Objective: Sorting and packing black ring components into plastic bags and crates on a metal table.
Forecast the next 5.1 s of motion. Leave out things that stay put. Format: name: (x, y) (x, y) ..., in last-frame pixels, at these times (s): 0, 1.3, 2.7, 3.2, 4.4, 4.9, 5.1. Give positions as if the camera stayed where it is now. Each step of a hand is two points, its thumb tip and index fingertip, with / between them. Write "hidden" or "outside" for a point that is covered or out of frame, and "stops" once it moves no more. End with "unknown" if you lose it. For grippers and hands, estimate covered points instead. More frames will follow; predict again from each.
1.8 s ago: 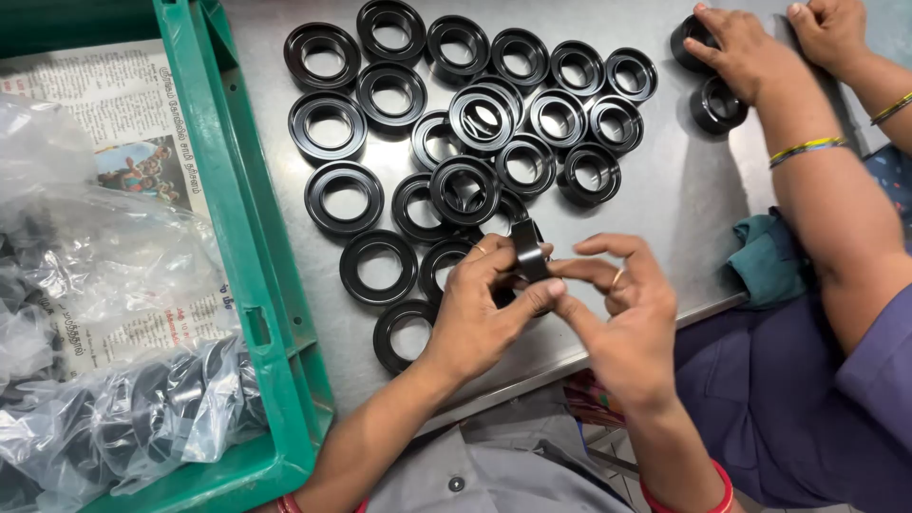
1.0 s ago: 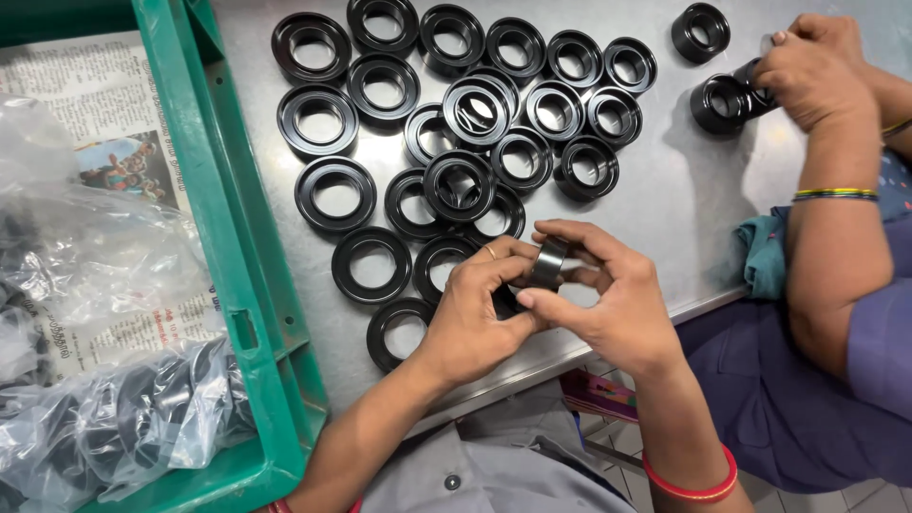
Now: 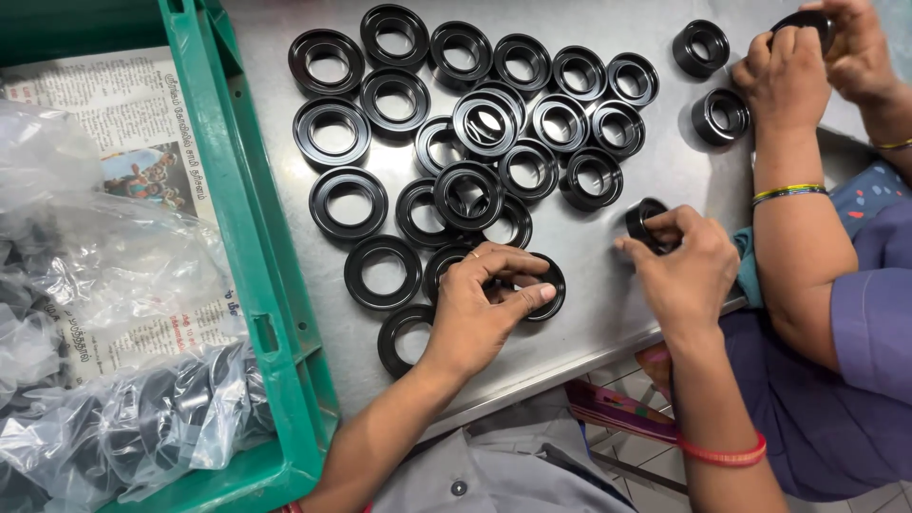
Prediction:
black ring: (651, 225) (715, 163) stops
black ring: (591, 178) (538, 262) (547, 257) (652, 210) (671, 201) stops
black ring: (467, 195) (467, 195) (467, 195) (467, 195) (509, 241) (540, 275) (552, 270)
left hand: (552, 293)/(546, 270) (555, 306)/(544, 285) (516, 247)/(537, 274) (551, 287)/(548, 267) (531, 274)/(524, 260) (567, 323)/(551, 287) (562, 322)/(554, 284)
right hand: (622, 243)/(654, 229) (529, 296)/(533, 221) (582, 232)/(558, 237) (629, 231)/(659, 215) (560, 235)/(565, 208) (559, 243)/(529, 238) (539, 276)/(540, 227)

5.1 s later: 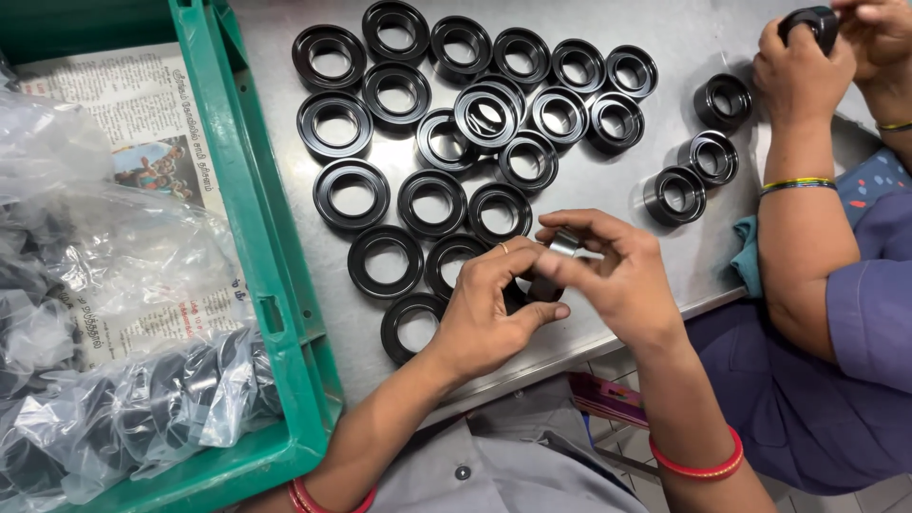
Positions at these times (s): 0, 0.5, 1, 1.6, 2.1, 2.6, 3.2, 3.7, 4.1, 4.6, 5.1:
black ring: (674, 195) (674, 195) (674, 195) (669, 174) (685, 168) stops
black ring: (556, 261) (604, 238) (624, 245) (678, 220) (733, 195) stops
black ring: (614, 121) (614, 121) (614, 121) (614, 121) (619, 110) (613, 169) (591, 223) (523, 234) (544, 251) (548, 255) (653, 226)
left hand: (565, 313)/(558, 276) (533, 258)/(531, 236) (551, 273)/(551, 261) (553, 266)/(550, 263) (555, 274)/(552, 267) (555, 274)/(552, 269) (555, 274)/(553, 254) (546, 276)/(539, 252) (551, 301)/(554, 268) (556, 298)/(556, 274) (542, 255)/(542, 241)
right hand: (543, 268)/(544, 219) (624, 235)/(611, 216) (631, 234)/(656, 216) (678, 167)/(689, 149) (598, 162)/(610, 112) (619, 185)/(653, 147) (572, 256)/(576, 234) (579, 274)/(570, 250) (543, 251)/(526, 221) (565, 227)/(543, 232) (639, 233)/(661, 204)

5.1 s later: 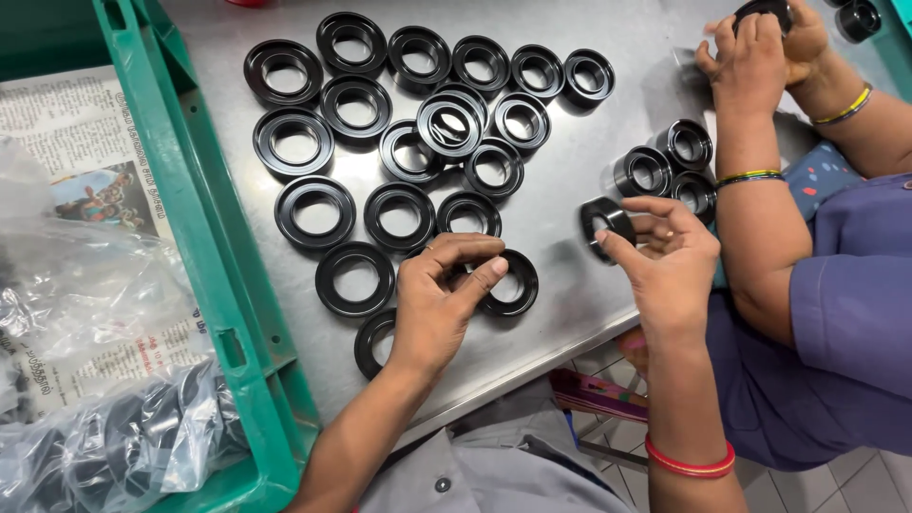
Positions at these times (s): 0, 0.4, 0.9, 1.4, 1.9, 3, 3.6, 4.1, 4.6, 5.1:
black ring: (607, 229) (613, 210) (656, 150) stops
black ring: (587, 77) (587, 77) (575, 64) (543, 193) (481, 246) (502, 269) (492, 251) (614, 220) (609, 173) (617, 141)
left hand: (503, 264)/(503, 249) (500, 261)/(501, 259) (500, 257)/(502, 260) (502, 265)/(504, 254) (509, 282)/(502, 265) (514, 302)/(512, 267) (469, 241)/(492, 249) (465, 265)/(473, 257) (490, 250)/(498, 252) (502, 250)/(506, 255)
right hand: (596, 235)/(616, 205) (593, 232)/(610, 213) (584, 110)/(577, 73) (562, 198)/(603, 159) (541, 245)/(549, 204) (499, 253)/(497, 225) (524, 231)/(499, 247) (582, 231)/(613, 222) (588, 202)/(599, 189) (546, 149)/(535, 125)

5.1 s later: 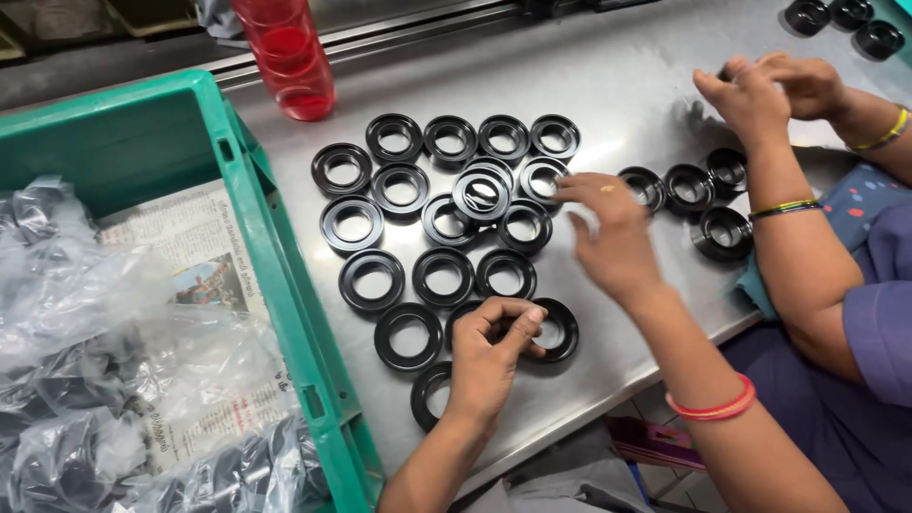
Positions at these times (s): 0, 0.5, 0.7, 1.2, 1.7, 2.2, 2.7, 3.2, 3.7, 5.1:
black ring: (482, 194) (495, 201) (507, 217) (526, 295) (538, 302) (547, 314) (537, 312) (566, 299) (631, 251) (651, 212)
black ring: (547, 331) (547, 331) (547, 331) (547, 331) (547, 331) (547, 331) (547, 331) (547, 331) (547, 331) (547, 306)
left hand: (539, 310)/(544, 313) (539, 311)/(545, 314) (535, 310)/(536, 302) (544, 323)/(518, 278) (549, 334)/(524, 276) (562, 352)/(532, 265) (555, 345)/(539, 271) (547, 320)/(529, 277) (552, 332)/(547, 306) (568, 336)/(561, 315)
right hand: (571, 215)/(558, 196) (515, 232)/(499, 212) (521, 251)/(513, 226) (544, 335)/(536, 308) (554, 304)/(554, 257) (539, 324)/(536, 278) (542, 303)/(542, 273) (590, 285)/(577, 286) (613, 274)/(638, 262) (575, 325)/(577, 292)

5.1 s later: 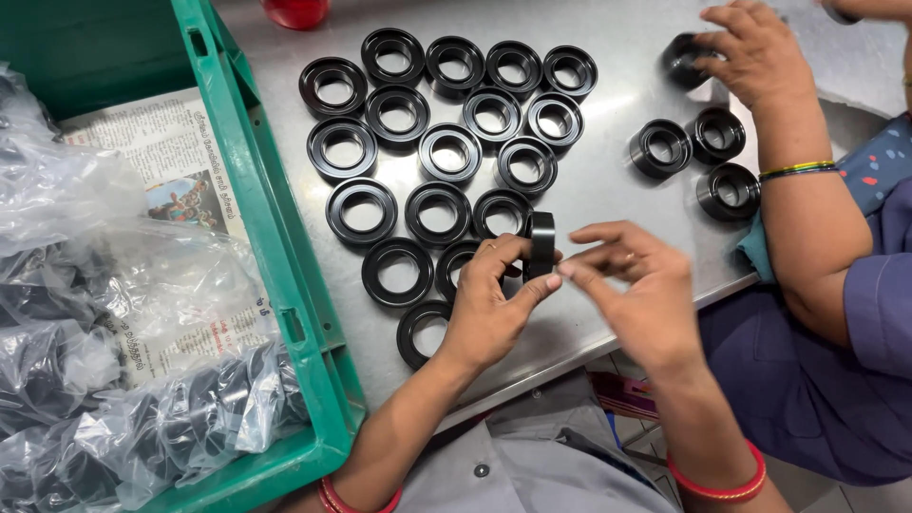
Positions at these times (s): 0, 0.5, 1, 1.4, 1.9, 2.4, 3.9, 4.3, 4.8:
black ring: (539, 248) (570, 263) (557, 259) (553, 265) (560, 251) (628, 205) (649, 130) stops
black ring: (567, 73) (567, 73) (567, 73) (567, 73) (567, 73) (567, 73) (586, 213) (541, 234) (539, 244)
left hand: (558, 280)/(552, 257) (571, 314)/(573, 280) (565, 306)/(557, 268) (564, 297)/(557, 273) (520, 244)/(535, 250) (537, 257)/(535, 243) (540, 256)/(542, 254) (555, 260)/(540, 253) (560, 281)/(543, 262)
right hand: (567, 270)/(572, 236) (578, 225)/(548, 243) (572, 223)/(540, 244) (570, 224)/(554, 233) (605, 235)/(591, 243) (609, 228)/(623, 216) (590, 237)/(592, 223) (546, 275)/(547, 249) (565, 242)/(577, 185)

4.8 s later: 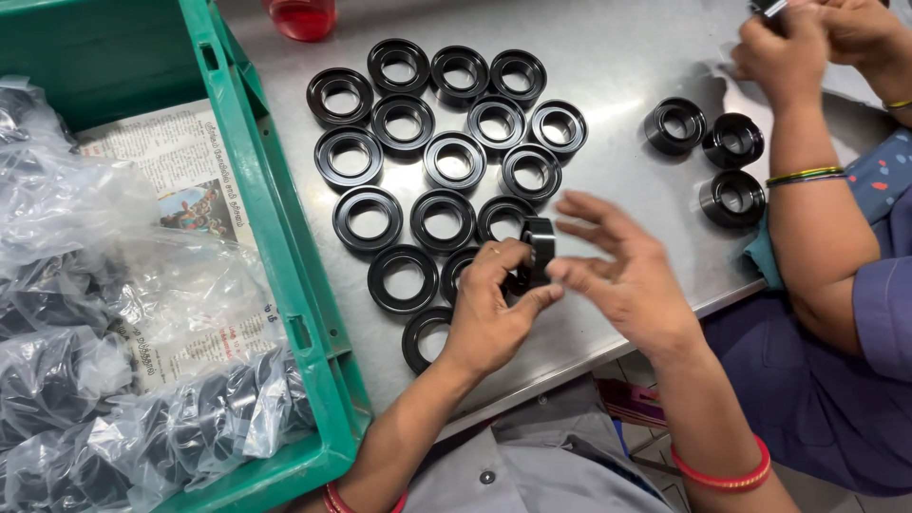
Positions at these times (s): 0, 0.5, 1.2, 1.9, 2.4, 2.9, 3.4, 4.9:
black ring: (537, 252) (544, 262) (537, 263) (622, 198) (609, 184) (609, 184) (609, 184) hidden
empty clear plastic bag: (188, 282) (188, 282) (188, 282) (188, 282) (188, 282) (169, 322) (250, 280) outside
left hand: (559, 288)/(543, 270) (556, 306)/(552, 273) (549, 276)/(548, 268) (560, 303)/(555, 274) (70, 389)/outside (220, 311)/(156, 161) (237, 304)/(266, 241) outside
right hand: (564, 250)/(575, 193) (532, 271)/(530, 233) (565, 223)/(544, 251) (610, 226)/(624, 210) (510, 236)/(501, 234) (509, 243)/(503, 245) (519, 238)/(512, 235) unknown

